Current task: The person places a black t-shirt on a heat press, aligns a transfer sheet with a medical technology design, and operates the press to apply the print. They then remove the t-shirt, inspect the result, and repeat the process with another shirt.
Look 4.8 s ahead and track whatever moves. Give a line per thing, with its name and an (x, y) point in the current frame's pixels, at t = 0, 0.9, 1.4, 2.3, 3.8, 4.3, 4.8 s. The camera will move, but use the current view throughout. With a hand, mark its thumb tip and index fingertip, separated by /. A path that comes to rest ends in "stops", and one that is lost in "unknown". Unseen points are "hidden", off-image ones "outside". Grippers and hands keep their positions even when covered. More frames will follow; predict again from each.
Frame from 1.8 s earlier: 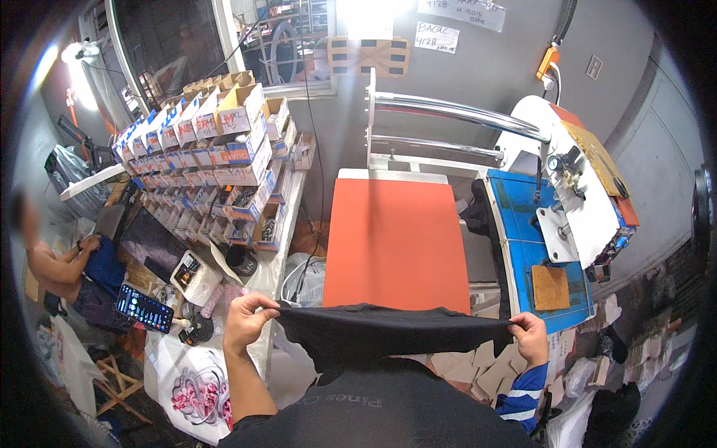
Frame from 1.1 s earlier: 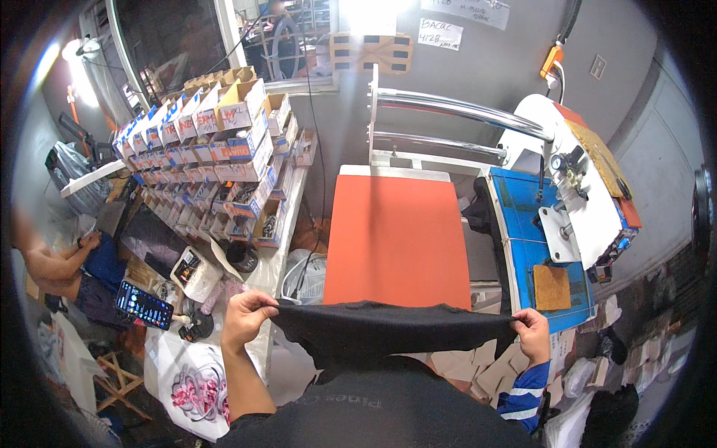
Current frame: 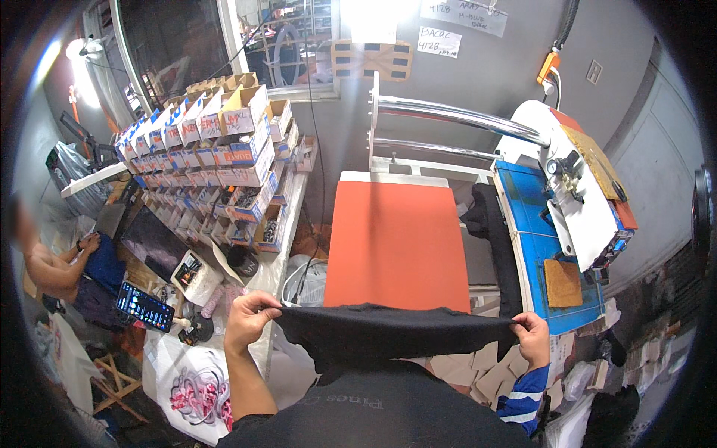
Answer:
black t-shirt: (387, 332) (387, 337) (386, 337) (387, 337) (398, 320) (400, 320) (399, 249)
left hand: (279, 313)/(277, 307) (277, 318)/(276, 312) (277, 316)/(276, 310) (273, 317)/(273, 311) (264, 294)/(259, 288) (261, 299)/(256, 294) (282, 169)/(280, 167)
right hand: (512, 325)/(513, 323) (513, 327)/(513, 325) (514, 326)/(514, 324) (511, 329)/(511, 327) (545, 302)/(544, 299) (550, 309)/(549, 302) (531, 188)/(528, 183)

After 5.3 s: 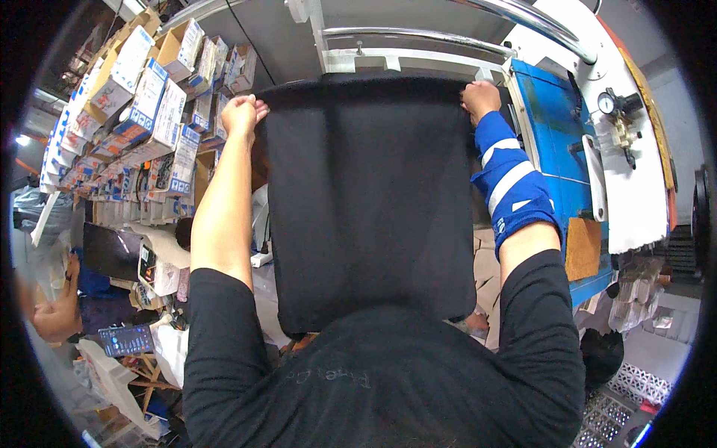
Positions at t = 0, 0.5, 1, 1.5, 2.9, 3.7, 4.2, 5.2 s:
black t-shirt: (372, 196) (369, 197) (370, 200) (365, 220) (363, 194) (364, 192) (366, 191) (371, 195)
left hand: (255, 93)/(256, 96) (336, 103)/(329, 88) (314, 280)/(296, 252) (272, 278)/(277, 273) (242, 161)/(253, 156) (253, 113)/(252, 116) (259, 112)/(258, 118) (280, 258)/(284, 256)
right hand: (469, 89)/(468, 85) (363, 106)/(374, 88) (438, 258)/(458, 230) (488, 252)/(480, 254) (458, 134)/(457, 132) (455, 98)/(456, 107) (457, 101)/(459, 111) (475, 241)/(461, 245)

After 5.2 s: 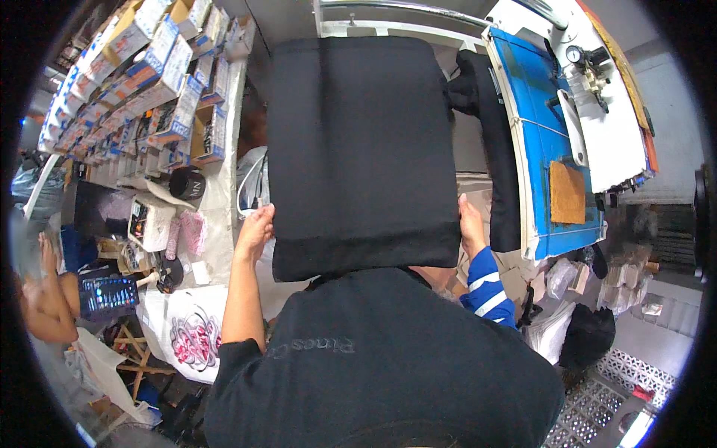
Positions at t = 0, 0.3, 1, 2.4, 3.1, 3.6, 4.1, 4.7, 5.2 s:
medical technology design transfer sheet: (193, 336) (193, 336) (193, 336) (204, 347) (156, 393) (385, 190) (363, 161) (359, 142) (360, 139)
left hand: (272, 205)/(276, 205) (262, 217)/(266, 219) (262, 215)/(272, 209) (230, 307)/(216, 310) (179, 392)/(176, 385) (400, 243)/(391, 215) (314, 205)/(310, 181) (308, 199)/(302, 177) (312, 207)/(306, 184)
right hand: (463, 194)/(450, 200) (468, 204)/(460, 205) (468, 204)/(459, 201) (404, 225)/(401, 211) (368, 240)/(364, 236) (413, 184)/(402, 176) (418, 181)/(418, 171) (414, 207)/(426, 186) (417, 209)/(427, 188)

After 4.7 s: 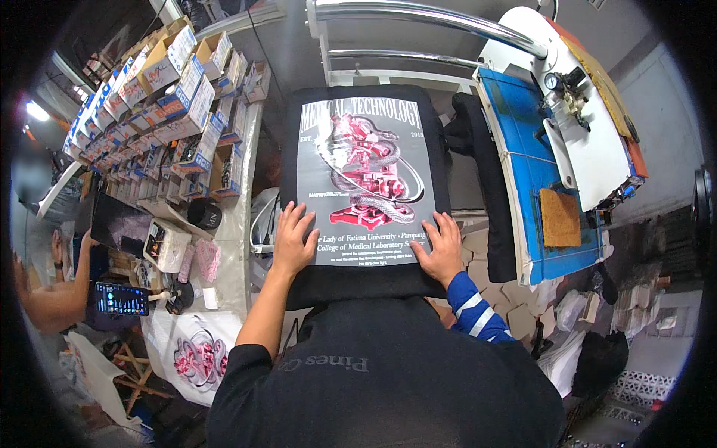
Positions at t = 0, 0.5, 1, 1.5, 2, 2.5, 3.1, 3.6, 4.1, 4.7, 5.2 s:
medical technology design transfer sheet: (363, 179) (366, 174) (366, 171) (367, 173) (370, 170) (371, 163) (368, 162) (367, 162) (370, 169) (367, 196) (369, 197)
left hand: (316, 233)/(312, 212) (320, 240)/(315, 219) (318, 241)/(313, 218) (318, 238)/(313, 219) (353, 118)/(358, 106) (355, 115)/(356, 106) (356, 113)/(357, 104) (355, 112)/(356, 103) (356, 106)/(355, 97) (302, 235)/(300, 224) (306, 237)/(301, 223)
right hand: (416, 243)/(426, 223) (418, 245)/(428, 224) (424, 243)/(429, 224) (424, 242)/(429, 224) (423, 242)/(429, 223) (422, 247)/(428, 227) (423, 246)/(428, 226) (423, 246)/(428, 225) (422, 239)/(428, 220) stops

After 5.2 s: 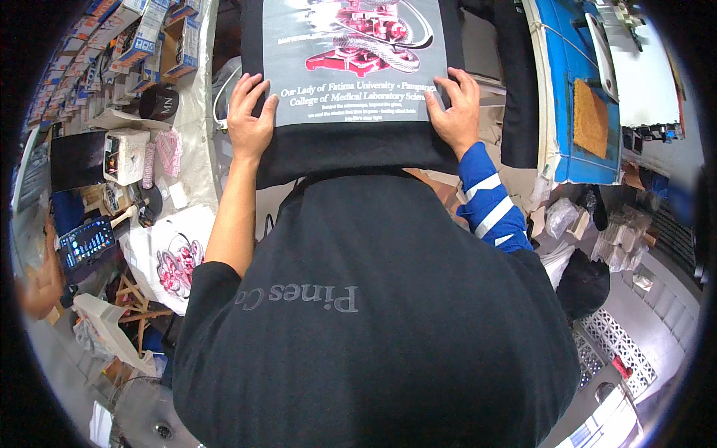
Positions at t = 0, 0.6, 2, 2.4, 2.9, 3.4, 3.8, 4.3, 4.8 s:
medical technology design transfer sheet: (353, 26) (352, 25) (372, 24) (375, 17) (370, 20) (367, 21) stops
left hand: (274, 97)/(267, 81) (272, 98)/(266, 82) (374, 123)/(379, 115) (370, 115)/(373, 110) (263, 70)/(261, 62) (267, 79)/(267, 71) (263, 78)/(265, 68) (264, 75)/(265, 58) (244, 108)/(241, 107)
right hand: (428, 95)/(437, 81) (428, 95)/(437, 81) (417, 98)/(427, 85) (418, 96)/(428, 83) (419, 96)/(429, 83) (419, 95)/(429, 83) (419, 95)/(431, 83) (423, 79)/(430, 72) (450, 96)/(450, 97)

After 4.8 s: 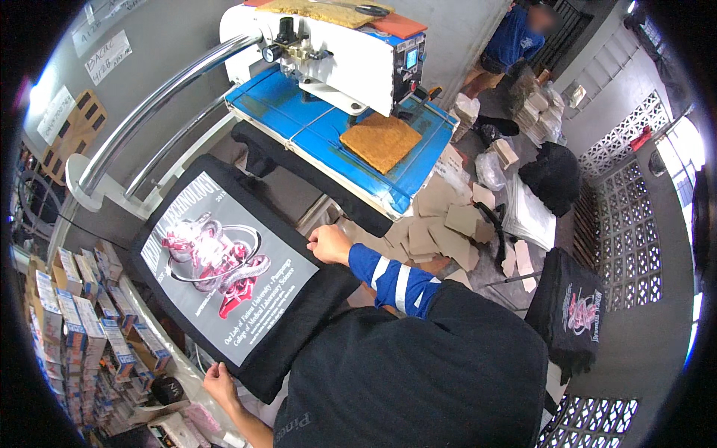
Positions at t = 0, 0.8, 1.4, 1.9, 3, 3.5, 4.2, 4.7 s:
left hand: (220, 364)/(219, 363) (223, 374)/(223, 372) (312, 406)/(315, 406) (281, 390)/(283, 391) (267, 388)/(269, 389) (264, 377)/(266, 378) (264, 375)/(265, 377) (268, 383)/(271, 385)
right hand: (308, 245)/(311, 243) (299, 236)/(309, 235) (269, 249)/(268, 244) (284, 244)/(284, 240) (286, 248)/(289, 241) (286, 257)/(288, 253) (281, 260)/(283, 257) (283, 254)/(283, 249)

